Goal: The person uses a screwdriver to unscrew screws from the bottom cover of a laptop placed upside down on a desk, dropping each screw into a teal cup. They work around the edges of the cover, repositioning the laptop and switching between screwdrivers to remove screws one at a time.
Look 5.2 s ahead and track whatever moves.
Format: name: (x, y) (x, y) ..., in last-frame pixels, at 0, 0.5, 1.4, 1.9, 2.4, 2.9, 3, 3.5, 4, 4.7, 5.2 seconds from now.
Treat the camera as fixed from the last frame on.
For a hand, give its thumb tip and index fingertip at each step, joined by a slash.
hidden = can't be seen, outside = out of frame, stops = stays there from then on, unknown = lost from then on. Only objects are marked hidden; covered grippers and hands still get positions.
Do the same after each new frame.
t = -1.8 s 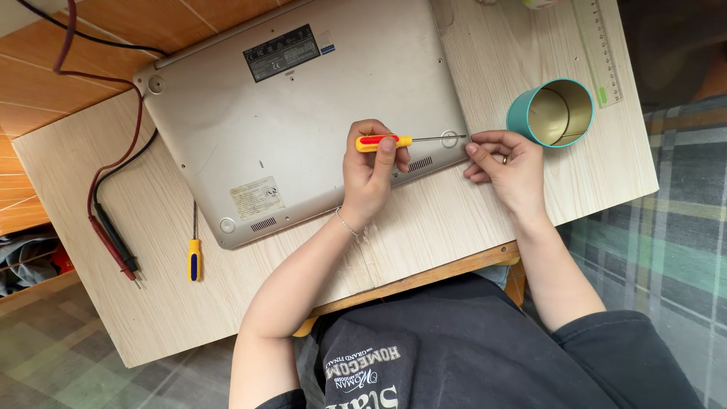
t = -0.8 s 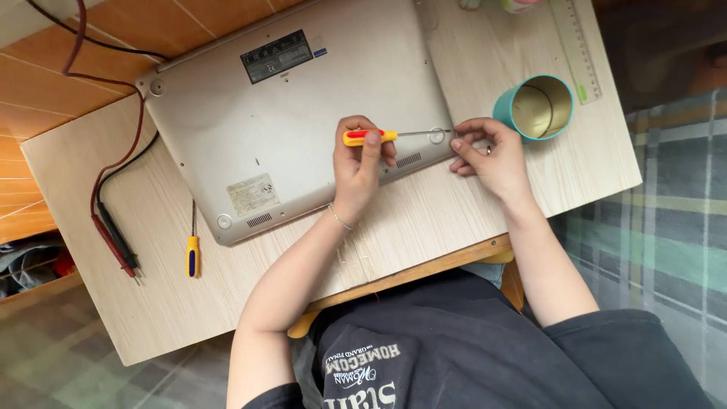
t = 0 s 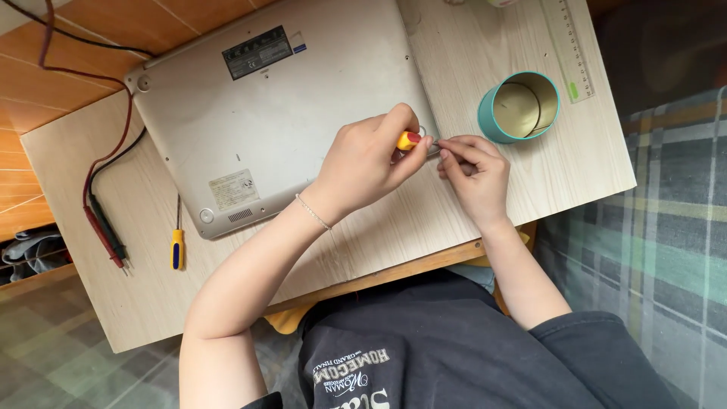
left hand: (430, 142)/(410, 135) (437, 142)/(417, 133) (468, 151)/(468, 143) (466, 146)/(462, 138) (473, 147)/(470, 139) (468, 144)/(474, 130) (471, 143)/(487, 112) (484, 147)/(481, 127) (485, 150)/(496, 136) (472, 132)/(474, 107) (480, 147)/(491, 133)
right hand: (444, 152)/(439, 142) (443, 151)/(440, 139) (450, 154)/(459, 146) (455, 155)/(461, 153) (454, 151)/(461, 147) (454, 152)/(460, 148) (452, 152)/(459, 148) (452, 148)/(464, 133) (449, 143)/(463, 129) (450, 149)/(458, 142) (452, 148)/(460, 137)

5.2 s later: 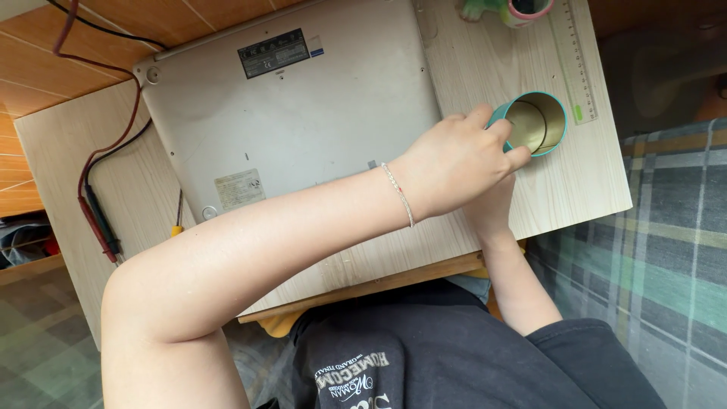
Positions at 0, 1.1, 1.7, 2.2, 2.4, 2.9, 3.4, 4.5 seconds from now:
left hand: (490, 161)/(501, 149) (480, 188)/(484, 179) (483, 155)/(476, 160) (516, 169)/(517, 162) (510, 164)/(503, 166) (483, 166)/(480, 162) (487, 164)/(489, 160) (508, 161)/(499, 155)
right hand: (457, 162)/(466, 152) (455, 164)/(468, 138) (471, 157)/(474, 157) (497, 144)/(502, 132) (499, 147)/(493, 140) (475, 164)/(483, 168) (471, 160)/(480, 166) (460, 169)/(478, 156)

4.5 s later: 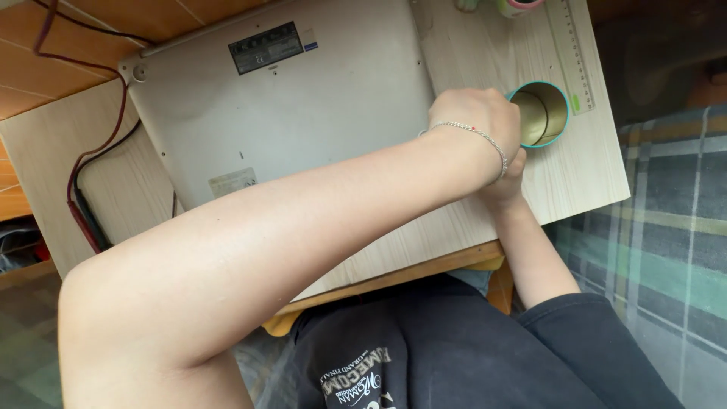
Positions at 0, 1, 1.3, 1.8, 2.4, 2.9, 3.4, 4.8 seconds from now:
red and yellow screwdriver: hidden hidden (237, 141) (119, 148) (58, 170) (55, 166) (191, 156) (268, 206)
teal cup: (538, 115) (538, 115) (538, 115) (538, 115) (528, 125) (496, 120) (312, 126) (304, 133)
left hand: (503, 145)/(494, 140) (370, 130)/(388, 116) (238, 138)/(234, 133) (136, 148)/(123, 135) (64, 174)/(61, 154) (64, 181)/(47, 152) (203, 166)/(168, 156) (288, 221)/(265, 197)
right hand: (455, 156)/(472, 142) (467, 158)/(462, 140) (464, 169)/(447, 146) (454, 184)/(455, 155) (517, 162)/(536, 147) (480, 145)/(499, 115) (321, 159)/(322, 70) (311, 159)/(302, 111)

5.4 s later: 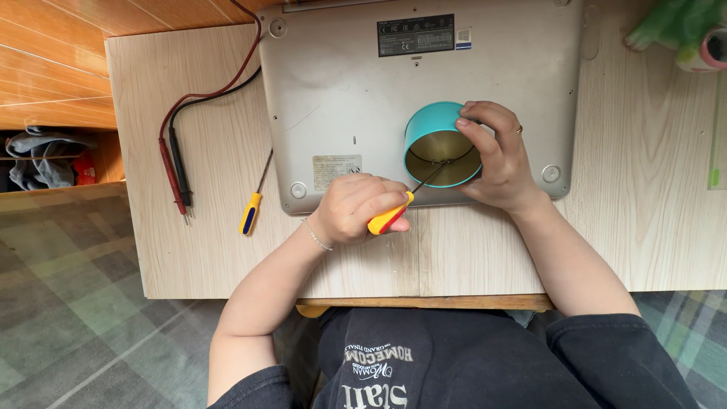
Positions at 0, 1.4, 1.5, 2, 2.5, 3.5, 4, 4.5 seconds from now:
red and yellow screwdriver: (398, 209) (303, 218) (287, 236) (278, 259) (284, 252) (280, 246) (286, 286) (279, 277)
teal cup: (443, 145) (494, 100) (492, 101) (463, 134) stops
small dark screw: (444, 162) (387, 180) (367, 196) (349, 221) (348, 219) (343, 243) (343, 243) (340, 239)
left hand: (412, 227)/(403, 199) (300, 240)/(300, 205) (281, 260)/(284, 226) (267, 274)/(270, 249) (277, 263)/(282, 242) (272, 252)/(280, 236) (287, 291)/(281, 276) (278, 283)/(277, 266)
right hand: (427, 172)/(458, 124) (462, 137)/(540, 75) (474, 140)/(560, 72) (400, 243)/(383, 230) (383, 240)/(364, 226) (376, 243)/(359, 222) (379, 240)/(365, 230) (379, 238)/(363, 232)

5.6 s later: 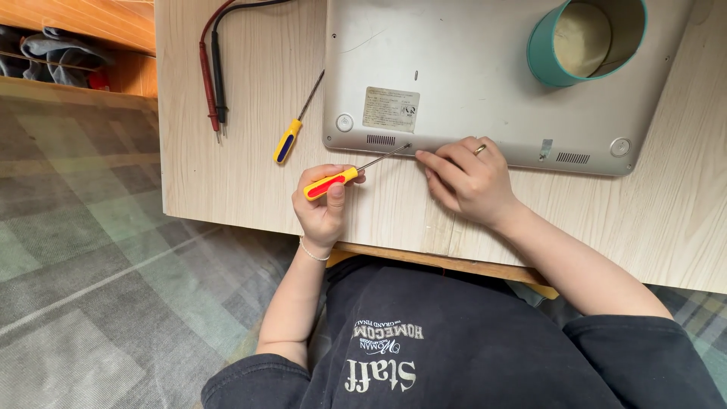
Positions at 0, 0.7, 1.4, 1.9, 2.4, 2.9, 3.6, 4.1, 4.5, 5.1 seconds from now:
red and yellow screwdriver: (341, 178) (319, 181) (326, 160) (357, 156) (365, 157) (368, 167) hidden hidden hidden hidden
left hand: (343, 185)/(340, 169) (314, 186)/(316, 171) (330, 158)/(318, 150) (374, 147)/(355, 150) (381, 145)/(361, 150) (381, 156)/(362, 158) (399, 138)/(395, 129) (426, 147)/(419, 134) (406, 156)/(402, 141) (402, 138)/(401, 110)
right hand: (431, 172)/(421, 157) (411, 149)/(416, 148) (426, 151)/(418, 141) (428, 146)/(417, 135) (428, 147)/(417, 136) (428, 145)/(415, 136) (426, 145)/(423, 137) (426, 145)/(428, 121) (429, 146)/(435, 143) (427, 146)/(428, 140)

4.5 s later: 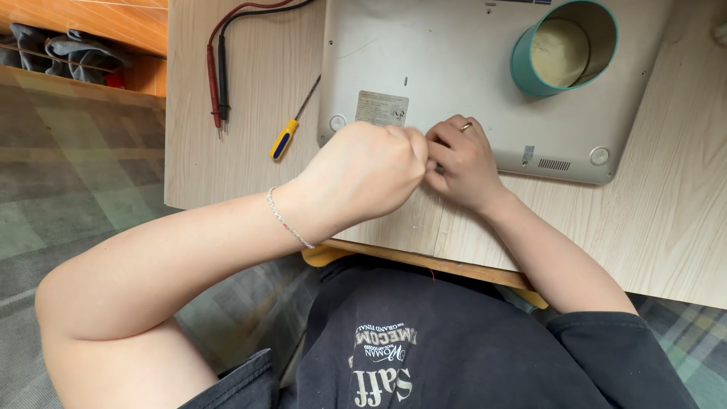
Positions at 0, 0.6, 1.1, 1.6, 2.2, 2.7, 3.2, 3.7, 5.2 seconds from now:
left hand: (398, 168)/(395, 154) (394, 151)/(395, 124) (399, 153)/(392, 143) (406, 164)/(402, 157) (396, 141)/(386, 131) (407, 132)/(388, 124) (397, 138)/(391, 129) (404, 139)/(420, 93) (402, 170)/(392, 163)
right hand: (422, 159)/(428, 157) (420, 159)/(421, 153) (422, 159)/(424, 150) (424, 159)/(427, 150) (422, 155)/(420, 148) stops

